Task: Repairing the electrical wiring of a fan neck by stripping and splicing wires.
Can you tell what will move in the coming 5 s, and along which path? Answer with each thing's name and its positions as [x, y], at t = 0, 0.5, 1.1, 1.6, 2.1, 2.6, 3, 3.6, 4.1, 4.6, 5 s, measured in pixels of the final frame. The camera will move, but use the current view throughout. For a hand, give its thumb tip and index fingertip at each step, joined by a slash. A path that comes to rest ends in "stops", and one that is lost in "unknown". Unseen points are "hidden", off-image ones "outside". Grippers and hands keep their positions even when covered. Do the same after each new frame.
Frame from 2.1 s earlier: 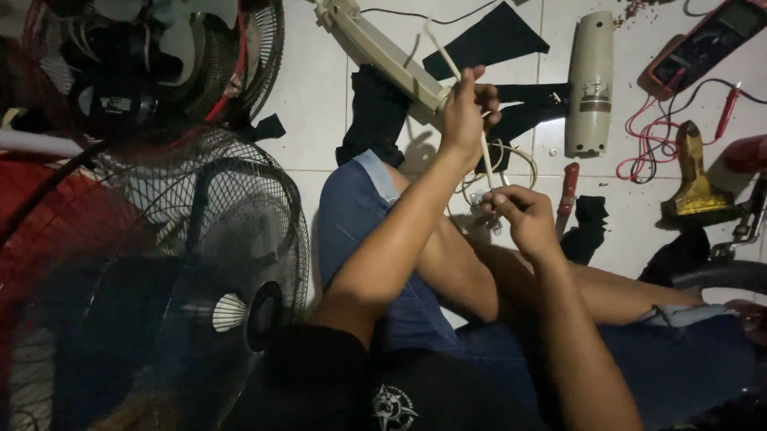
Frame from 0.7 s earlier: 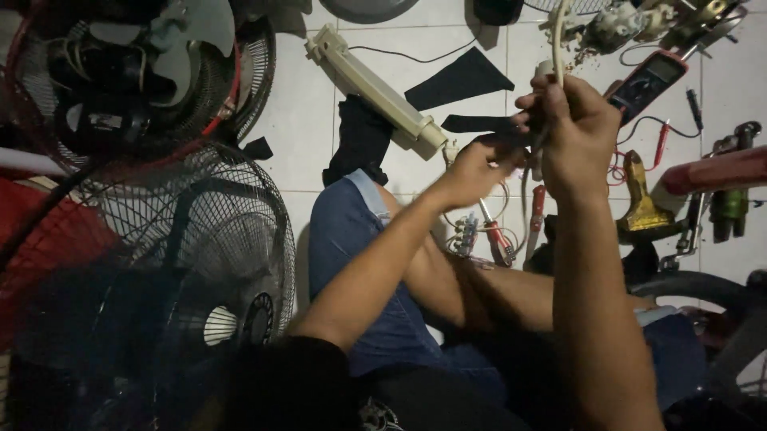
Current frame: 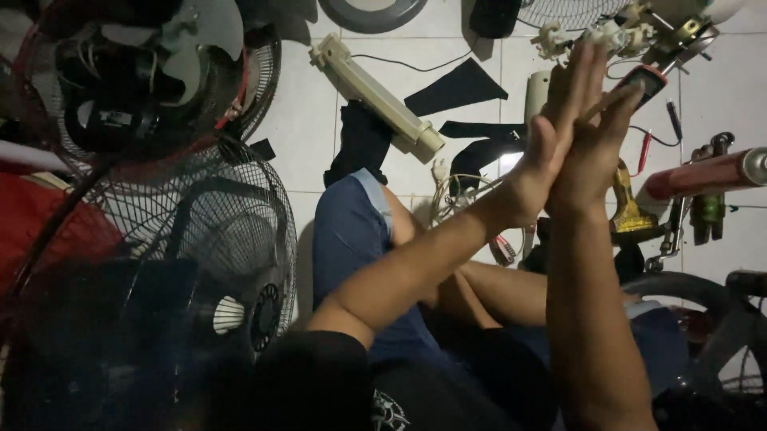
cream cable sleeve: [558, 150] [556, 151] [544, 142] [555, 154] [552, 153] [541, 163] [533, 163] [515, 168] [527, 165] [528, 162] [520, 163]
fan switch with bundle of wires: [461, 201] [453, 203] [456, 201] [459, 200] [484, 213] [479, 217] [477, 217] [473, 208] stops
left hand: [541, 123]/[588, 53] [538, 114]/[568, 42] [532, 92]/[553, 32] [558, 157]/[573, 187] [575, 134]/[575, 98] [556, 145]/[563, 144] [555, 146]/[558, 133] [540, 129]/[545, 131] [541, 132]/[551, 117] [538, 141]/[535, 140] [529, 134]/[529, 131]
right hand: [607, 131]/[560, 72] [609, 134]/[577, 70] [602, 141]/[563, 71] [630, 110]/[634, 64] [558, 144]/[544, 155] [515, 173]/[518, 179] [527, 161]/[519, 184] [517, 158]/[510, 174] [524, 165]/[510, 178] [532, 153]/[520, 173] [522, 166]/[508, 167]

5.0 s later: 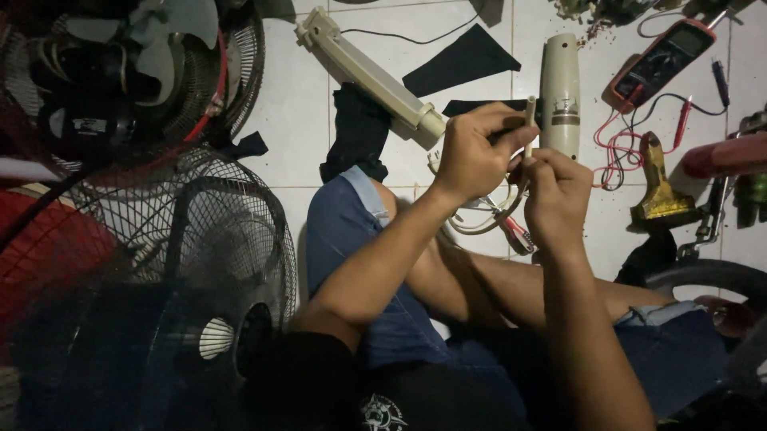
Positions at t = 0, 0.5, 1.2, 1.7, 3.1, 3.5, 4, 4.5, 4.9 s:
cream cable sleeve: [526, 162] [541, 156] [541, 149] [540, 146] [513, 118] [468, 84] [482, 69] [510, 62] [477, 95]
fan switch with bundle of wires: [479, 210] [478, 211] [477, 211] [478, 211] [468, 198] [457, 196] [461, 196] [468, 201] [467, 203]
left hand: [536, 131]/[535, 128] [545, 146]/[547, 146] [540, 140]/[534, 165] [541, 143]/[541, 147] [504, 96]/[521, 90] [457, 46]/[478, 43] [422, 24]/[446, 4] [428, 40]/outside [451, 28]/[479, 37]
right hand: [528, 164]/[513, 165] [534, 154]/[528, 173] [541, 156]/[525, 164] [544, 150]/[527, 166] [498, 194]/[485, 188] [465, 214]/[458, 197] [482, 194]/[478, 183] [515, 196]/[518, 184] [489, 200]/[498, 197]

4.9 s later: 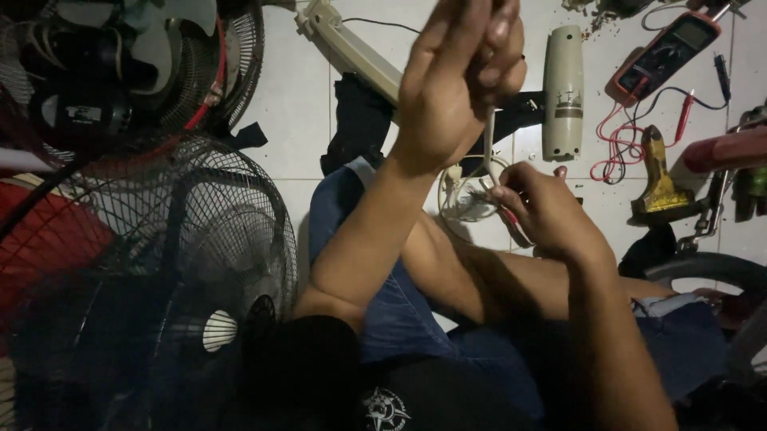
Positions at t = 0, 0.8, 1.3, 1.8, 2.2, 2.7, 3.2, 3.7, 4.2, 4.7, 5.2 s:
cream cable sleeve: [491, 84] [457, 99] [466, 103] [466, 101] [461, 91] [462, 90] [486, 95] [488, 90] [492, 88] [482, 90] [472, 95]
fan switch with bundle of wires: [475, 196] [472, 201] [468, 207] [479, 198] [485, 193] [477, 205] [477, 211] [481, 206] [481, 206] [490, 213] [486, 216]
left hand: [472, 11]/[501, 20] [404, 30]/[427, 30] [471, 95]/[471, 105] [465, 122]/[479, 124] [461, 116]/[467, 121] [449, 110]/[461, 124] [473, 114]/[497, 121] [484, 137]/[501, 139] [491, 129]/[507, 133] [509, 139]/[520, 148] [501, 147]/[514, 154]
right hand: [498, 193]/[506, 190] [496, 197]/[483, 197] [475, 199]/[469, 205] [484, 188]/[473, 194] [489, 184]/[475, 194] [488, 181]/[475, 188] [494, 180]/[482, 189] [496, 171]/[478, 182] [493, 172]/[483, 172] [503, 176]/[500, 177] [504, 177]/[501, 178]

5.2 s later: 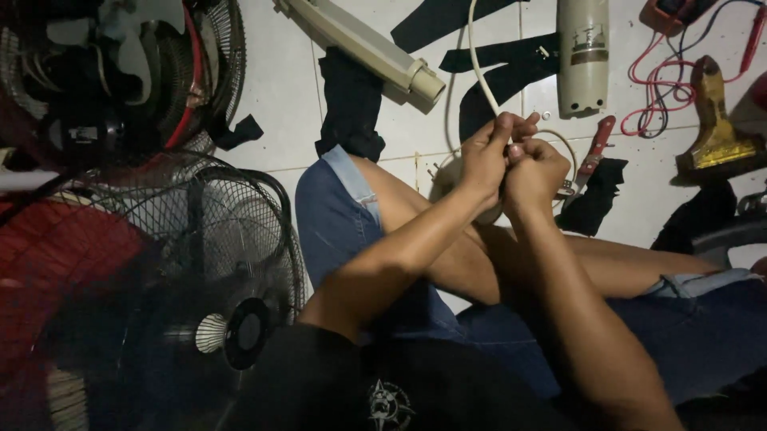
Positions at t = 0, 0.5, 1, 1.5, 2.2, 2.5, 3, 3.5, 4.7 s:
cream cable sleeve: [473, 57] [467, 57] [478, 48] [470, 50] [469, 45] [456, 28] hidden hidden outside
fan switch with bundle of wires: [501, 192] [501, 190] [503, 182] [506, 183] [497, 176] [488, 172] [485, 164] [486, 170] [481, 173]
left hand: [509, 115]/[525, 121] [504, 109]/[520, 106] [515, 111]/[532, 96] [515, 110]/[536, 116] [476, 75]/[502, 85] [461, 40]/[476, 60] unknown
right hand: [520, 147]/[516, 148] [519, 137]/[517, 137] [521, 138]/[513, 140] [521, 137]/[515, 136] [509, 135]/[500, 141] [501, 141]/[496, 145] [500, 164]/[495, 169] [501, 154]/[492, 152] [492, 176]/[480, 177]

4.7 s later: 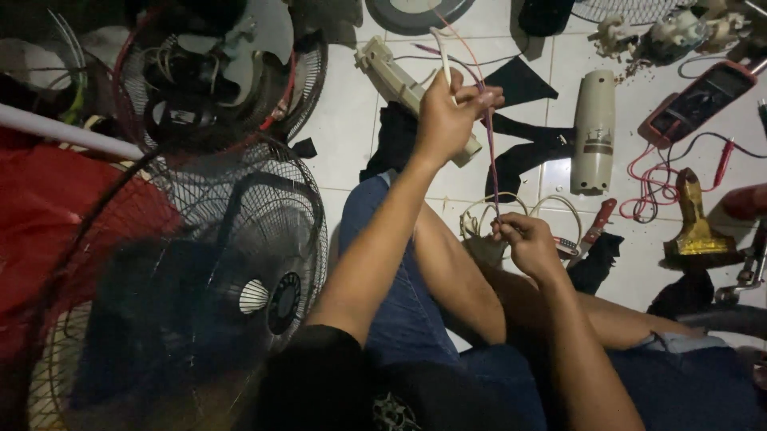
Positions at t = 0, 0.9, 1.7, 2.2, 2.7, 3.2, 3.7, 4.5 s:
cream cable sleeve: [445, 60] [464, 37] [477, 34] [501, 82] [536, 171] [526, 210] [545, 104] [472, 146]
fan switch with bundle of wires: [494, 223] [496, 231] [502, 236] [504, 245] [509, 256] [547, 289] [503, 246] [500, 241]
left hand: [485, 97]/[459, 91] [530, 63]/[498, 26] [546, 88]/[491, 81] [543, 137]/[501, 125] [513, 220]/[511, 208] [547, 256]/[519, 240] unknown
right hand: [503, 227]/[492, 227] [503, 220]/[496, 210] [518, 205]/[507, 205] [526, 210]/[515, 184] [515, 207]/[509, 201] [536, 221]/[573, 181] [534, 207]/[558, 214] [531, 210]/[514, 223]

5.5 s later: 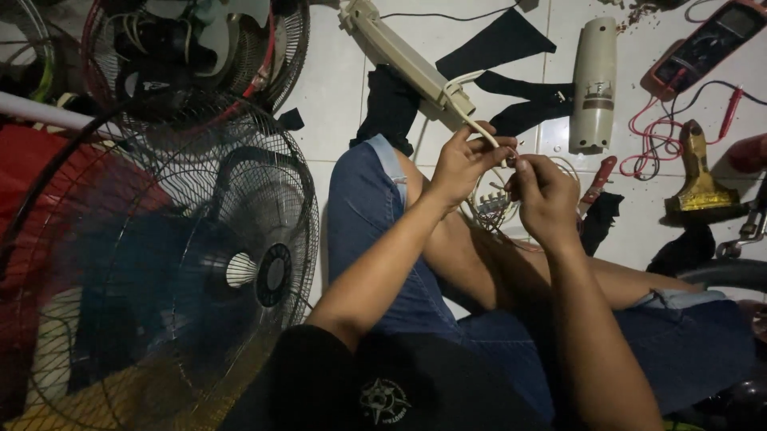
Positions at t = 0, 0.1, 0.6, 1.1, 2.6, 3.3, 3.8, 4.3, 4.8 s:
cream cable sleeve: [458, 110] [457, 111] [456, 107] [457, 108] [437, 108] [436, 119] [435, 119] [446, 136] [450, 135]
left hand: [505, 153]/[492, 131] [505, 152]/[492, 132] [510, 158]/[496, 138] [514, 163]/[501, 144] [517, 131]/[499, 126] [520, 136]/[504, 137] [528, 144]/[503, 139] [522, 141]/[503, 141] [528, 145]/[503, 142]
right hand: [524, 161]/[510, 167] [522, 162]/[507, 169] [524, 164]/[511, 166] [526, 170]/[510, 176] [533, 158]/[533, 154] [531, 163]/[536, 158] [537, 161]/[539, 158] stops

